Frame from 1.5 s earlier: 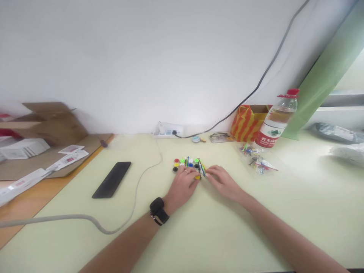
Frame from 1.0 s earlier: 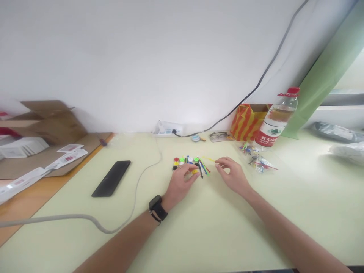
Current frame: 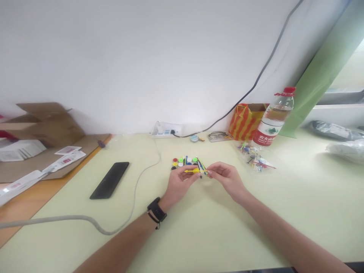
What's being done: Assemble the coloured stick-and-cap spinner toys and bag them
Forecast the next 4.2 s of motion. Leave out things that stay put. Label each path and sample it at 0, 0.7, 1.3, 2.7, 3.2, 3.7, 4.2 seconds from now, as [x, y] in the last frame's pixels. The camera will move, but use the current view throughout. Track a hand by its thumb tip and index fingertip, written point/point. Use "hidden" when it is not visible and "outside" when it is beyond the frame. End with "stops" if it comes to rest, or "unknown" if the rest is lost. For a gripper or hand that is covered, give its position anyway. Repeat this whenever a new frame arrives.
yellow spinner stick: [196, 171] [197, 173] [199, 178] [201, 174] [196, 168] [202, 177] [200, 176]
left hand: [201, 176]/[198, 168] [200, 175]/[199, 169] [203, 180]/[201, 178] [201, 175]/[199, 170] [193, 168]/[194, 163] [200, 175]/[201, 169] [199, 175]/[199, 171]
right hand: [209, 172]/[208, 171] [208, 174]/[207, 174] [207, 172]/[206, 171] [209, 170]/[213, 180] [212, 167]/[215, 175] [207, 177]/[207, 180] [207, 178]/[205, 161]

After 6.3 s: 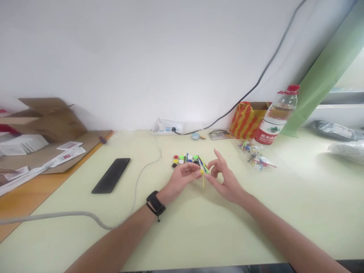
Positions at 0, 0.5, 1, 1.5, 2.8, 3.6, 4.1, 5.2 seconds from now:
right hand: [208, 176]/[206, 163] [206, 176]/[208, 174] [209, 176]/[209, 155] [207, 176]/[208, 173] [206, 177]/[205, 172] [209, 173]/[205, 164] [211, 170]/[220, 186] [213, 166]/[220, 188]

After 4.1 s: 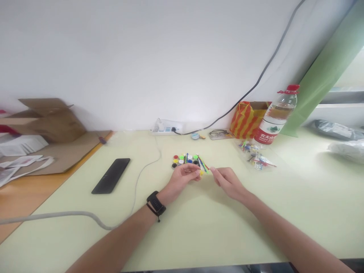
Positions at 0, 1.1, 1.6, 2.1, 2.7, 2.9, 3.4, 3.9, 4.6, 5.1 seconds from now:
yellow spinner cap: [201, 173] [201, 171] [202, 173] [205, 175] [225, 171] [235, 161] stops
yellow spinner stick: [202, 174] [200, 173] [203, 178] [205, 172] [224, 168] [231, 158] [234, 161] stops
red spinner cap: hidden hidden hidden hidden [191, 167] [191, 169] [196, 173] [198, 176] [200, 177] [202, 178]
left hand: [201, 172]/[201, 170] [200, 171]/[199, 168] [203, 173]/[202, 170] [203, 172]/[205, 177] [193, 174]/[195, 169] [194, 175]/[195, 171] [196, 177]/[200, 176] [200, 179]/[202, 179] [201, 181]/[203, 178] [201, 182]/[204, 178]
right hand: [211, 170]/[220, 185] [213, 166]/[220, 187] [204, 176]/[204, 174] [208, 177]/[210, 182] [228, 175]/[231, 179] [237, 164]/[237, 166] [216, 173]/[209, 169] [216, 173]/[214, 173] [214, 173]/[211, 170] [210, 175]/[208, 169]

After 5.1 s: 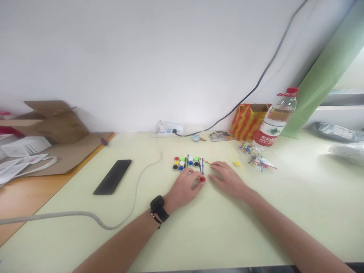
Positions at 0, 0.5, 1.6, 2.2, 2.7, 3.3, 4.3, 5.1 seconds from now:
red spinner cap: [202, 179] [197, 174] [196, 172] [195, 170] [203, 175] stops
red spinner stick: [208, 162] [208, 165] [202, 173] [192, 172] [202, 177] [202, 173] [203, 179] [205, 179]
green spinner stick: hidden hidden [214, 168] [205, 170] stops
left hand: [202, 183]/[205, 180] [202, 176]/[201, 173] [203, 174]/[199, 173] [199, 171]/[195, 170] [205, 178]/[205, 175] [203, 176]/[201, 171] stops
right hand: [211, 176]/[208, 170] [217, 165]/[214, 165] [220, 173]/[215, 170] [210, 176]/[204, 166] [211, 171]/[209, 170] [215, 168]/[220, 187] [213, 178]/[208, 167] [209, 178]/[206, 164]

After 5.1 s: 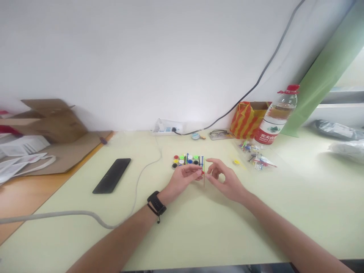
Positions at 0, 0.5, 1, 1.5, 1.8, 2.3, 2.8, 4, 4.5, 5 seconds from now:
right hand: [209, 177]/[206, 163] [210, 175]/[212, 183] [210, 174]/[218, 186] [208, 181]/[203, 166] [210, 176]/[217, 189] [209, 177]/[202, 164] [209, 176]/[216, 150] [212, 171]/[205, 171] [208, 175]/[205, 166] [210, 175]/[211, 155]

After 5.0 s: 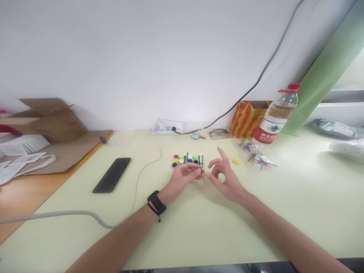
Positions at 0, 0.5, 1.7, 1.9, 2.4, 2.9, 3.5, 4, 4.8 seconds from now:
red spinner cap: [202, 171] [202, 172] [202, 173] [202, 173] [201, 172] [202, 173] [202, 173] [203, 173] [216, 174]
red spinner stick: [204, 177] [204, 176] [204, 178] [202, 178] [202, 174] [202, 179] [203, 175] [204, 174] [215, 171]
right hand: [210, 174]/[212, 154] [207, 174]/[209, 174] [206, 177]/[205, 174] [207, 178]/[202, 168] [211, 169]/[219, 183] [206, 176]/[205, 173] [212, 169]/[221, 186] [206, 175]/[206, 173] [219, 178]/[224, 181]

